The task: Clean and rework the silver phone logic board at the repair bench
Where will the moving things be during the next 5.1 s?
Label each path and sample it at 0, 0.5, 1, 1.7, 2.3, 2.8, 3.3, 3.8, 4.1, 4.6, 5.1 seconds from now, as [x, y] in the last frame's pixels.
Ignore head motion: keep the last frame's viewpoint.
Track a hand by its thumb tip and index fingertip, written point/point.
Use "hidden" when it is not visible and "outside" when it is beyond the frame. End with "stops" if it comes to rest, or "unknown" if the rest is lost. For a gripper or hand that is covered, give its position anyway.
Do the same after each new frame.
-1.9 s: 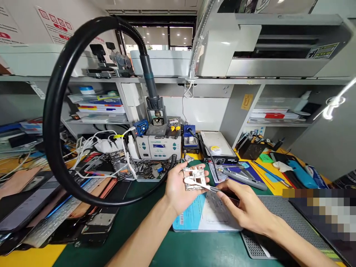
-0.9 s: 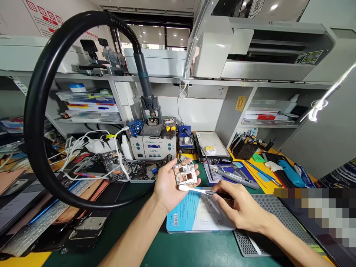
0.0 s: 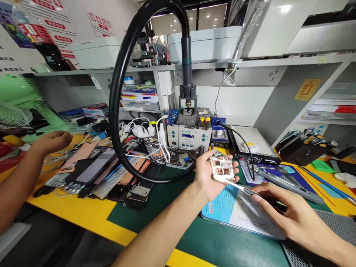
silver phone logic board: [222, 168] [223, 164] [224, 165] [214, 160] [215, 161] [219, 164] [221, 167] [223, 168] stops
white-headed cleaning brush: [248, 191] [247, 184] [245, 187] [252, 181] [259, 182] [259, 178] [263, 174] [262, 173] [260, 174] [258, 176] [257, 178]
left hand: [214, 151]/[232, 155] [217, 149]/[229, 153] [218, 149]/[229, 152] [207, 145]/[220, 148] [209, 146]/[223, 150] [214, 148]/[229, 154] [218, 150]/[233, 157] [220, 151]/[233, 159] [222, 151]/[234, 161] [221, 151]/[236, 160] [222, 152]/[237, 161]
right hand: [256, 201]/[252, 196] [256, 192]/[250, 190] [260, 196]/[255, 193] [266, 189]/[263, 189] [274, 189]/[277, 193] [274, 185]/[276, 188] [276, 180]/[278, 185] [274, 180]/[276, 183] [271, 182]/[274, 186] [271, 183]/[273, 187] [271, 185]/[273, 189]

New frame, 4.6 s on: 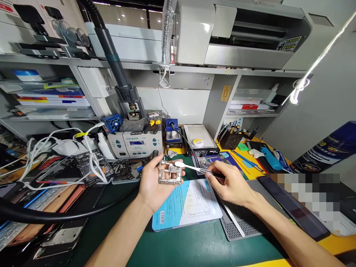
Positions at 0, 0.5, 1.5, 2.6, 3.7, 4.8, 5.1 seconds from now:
silver phone logic board: [170, 174] [170, 174] [170, 174] [168, 170] [175, 177] stops
white-headed cleaning brush: [200, 170] [199, 172] [200, 173] [192, 178] [193, 173] [192, 176] [191, 177]
left hand: [166, 155]/[181, 160] [167, 156]/[182, 161] [167, 155]/[182, 161] [159, 157]/[173, 156] [168, 155]/[186, 162] [167, 155]/[188, 164] [165, 154]/[186, 162]
right hand: [208, 174]/[211, 176] [208, 176]/[210, 178] [209, 177]/[210, 179] [199, 186]/[200, 187] [202, 178]/[202, 179] [201, 184]/[198, 181] [201, 185]/[198, 183]

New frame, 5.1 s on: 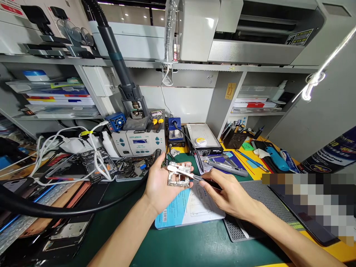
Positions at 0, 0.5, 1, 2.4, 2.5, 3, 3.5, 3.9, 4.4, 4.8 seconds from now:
silver phone logic board: [179, 175] [178, 173] [176, 171] [164, 164] [164, 164] [165, 165] [167, 166] [168, 166] [171, 169] [170, 169]
white-headed cleaning brush: [194, 177] [193, 180] [193, 184] [199, 175] [199, 175] [202, 174] [203, 172] [202, 171] stops
left hand: [167, 153]/[189, 161] [164, 153]/[187, 161] [169, 156]/[183, 157] [156, 153]/[168, 151] [155, 153]/[168, 151] [157, 153]/[169, 152] [160, 153]/[172, 153] [162, 153]/[173, 153] [164, 153]/[178, 157] [163, 152]/[178, 158]
right hand: [204, 185]/[201, 182] [203, 187]/[200, 184] [204, 191]/[202, 189] [207, 180]/[207, 181] [207, 180]/[208, 181] [210, 178]/[211, 179] [210, 176]/[213, 178] [210, 175]/[213, 177] [208, 177]/[210, 176] [207, 177]/[210, 176]

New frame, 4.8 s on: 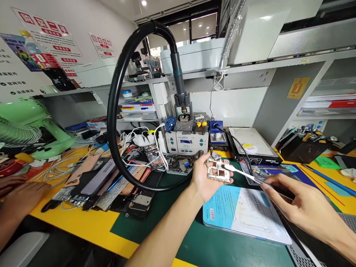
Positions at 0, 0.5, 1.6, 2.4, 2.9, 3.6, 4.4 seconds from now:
left hand: [211, 153]/[227, 161] [211, 153]/[227, 160] [213, 155]/[225, 158] [216, 156]/[226, 161] [219, 157]/[232, 164] [218, 157]/[232, 165] [214, 155]/[228, 161]
right hand: [262, 187]/[266, 188] [262, 186]/[266, 186] [268, 186]/[270, 189] [267, 182]/[269, 186] [265, 182]/[268, 186] [265, 186]/[267, 189] [260, 189]/[262, 191]

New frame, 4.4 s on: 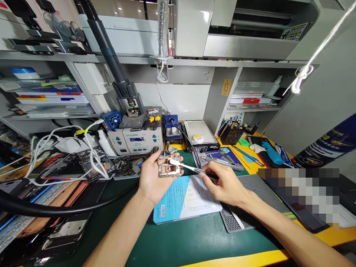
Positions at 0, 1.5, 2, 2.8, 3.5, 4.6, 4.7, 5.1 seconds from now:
silver phone logic board: [169, 166] [178, 174] [178, 174] [175, 168] [173, 166] [174, 165] [173, 164] [168, 163]
white-headed cleaning brush: [195, 170] [197, 167] [194, 167] [191, 177] [192, 179] [193, 178] stops
left hand: [163, 151]/[177, 154] [173, 154]/[188, 164] [171, 152]/[190, 161] [163, 150]/[185, 157] [167, 153]/[181, 151] [167, 151]/[178, 149] [167, 151]/[178, 149] [161, 152]/[171, 148]
right hand: [202, 175]/[204, 176] [205, 171]/[206, 172] [203, 174]/[203, 174] [201, 182]/[200, 181] [201, 182]/[201, 181] [202, 182]/[202, 182] [202, 182]/[202, 182] [200, 180]/[202, 183]

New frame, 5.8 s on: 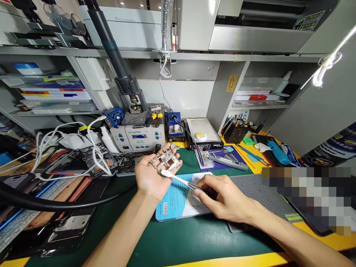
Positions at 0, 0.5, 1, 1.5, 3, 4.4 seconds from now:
silver phone logic board: [165, 162] [164, 162] [167, 163] [168, 163] [171, 163] [174, 165]
white-headed cleaning brush: [188, 184] [199, 173] [194, 178] [201, 171] [202, 165] [200, 164]
left hand: [158, 155]/[166, 145] [158, 154]/[167, 147] [164, 152]/[174, 148] [162, 154]/[173, 148] [166, 151]/[177, 150] [170, 149]/[182, 152]
right hand: [198, 193]/[200, 194] [205, 178]/[209, 181] [203, 186]/[207, 188] [209, 176]/[213, 181] [210, 168]/[213, 171] [208, 167]/[210, 171]

